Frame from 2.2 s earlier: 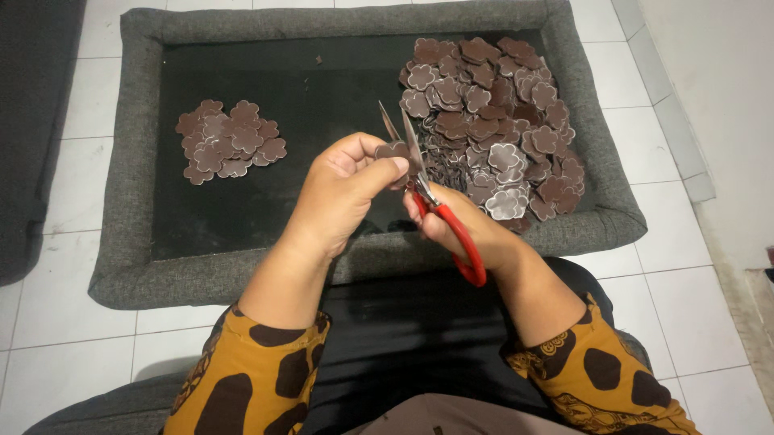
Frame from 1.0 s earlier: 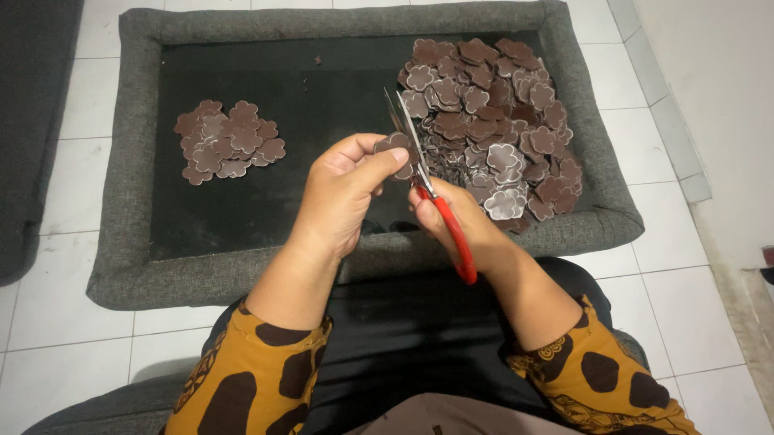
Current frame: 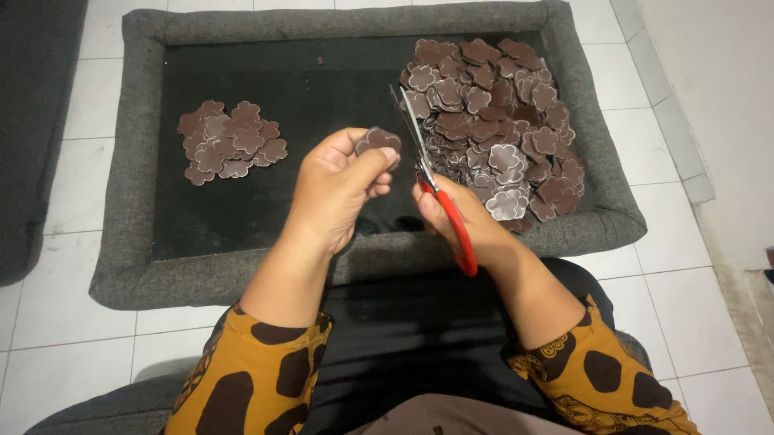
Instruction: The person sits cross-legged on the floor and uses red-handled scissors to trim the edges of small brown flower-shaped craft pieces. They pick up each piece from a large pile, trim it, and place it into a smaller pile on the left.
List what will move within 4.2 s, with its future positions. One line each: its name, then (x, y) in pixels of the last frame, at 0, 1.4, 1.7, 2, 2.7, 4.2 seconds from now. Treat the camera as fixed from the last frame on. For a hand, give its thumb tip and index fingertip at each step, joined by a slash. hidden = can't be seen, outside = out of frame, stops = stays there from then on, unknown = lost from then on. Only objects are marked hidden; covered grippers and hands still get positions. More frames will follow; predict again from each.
left hand: (388, 150)/(389, 143) (392, 147)/(392, 152) (390, 146)/(389, 151) (388, 146)/(387, 147) (387, 153)/(383, 158) (382, 154)/(366, 135)

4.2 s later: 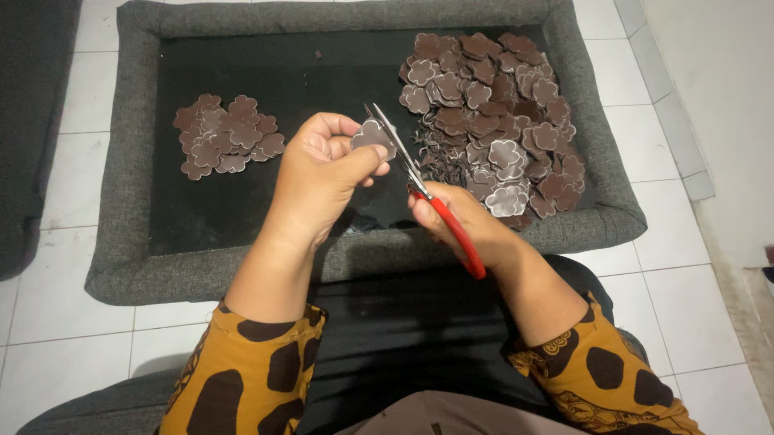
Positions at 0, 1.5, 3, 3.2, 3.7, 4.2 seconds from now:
brown flower-shaped craft piece: (375, 140) (376, 143) (385, 149) (386, 149) (393, 157) (391, 154)
left hand: (381, 150)/(365, 131) (379, 151)/(358, 133) (392, 154)/(383, 145) (392, 152)/(387, 147) (397, 159)/(394, 157) (395, 156)/(393, 153)
right hand: (414, 206)/(421, 221) (411, 215)/(416, 223) (416, 226)/(420, 220) (417, 223)/(417, 219) (427, 224)/(410, 220) (424, 225)/(419, 219)

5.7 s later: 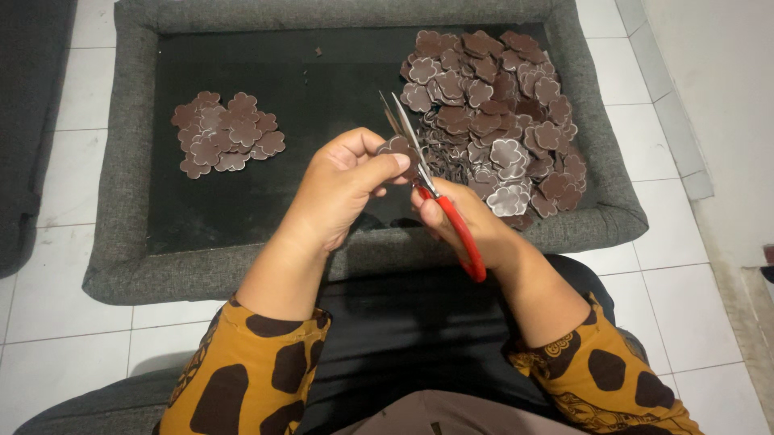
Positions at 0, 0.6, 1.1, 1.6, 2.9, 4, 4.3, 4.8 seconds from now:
brown flower-shaped craft piece: (398, 157) (391, 155) (386, 147) (382, 149) (377, 146) stops
left hand: (401, 158)/(394, 160) (391, 155)/(388, 153) (388, 143)/(392, 148) (389, 142)/(389, 151) (384, 139)/(387, 144) (381, 141)/(384, 143) (386, 144)/(381, 138) (388, 147)/(373, 132)

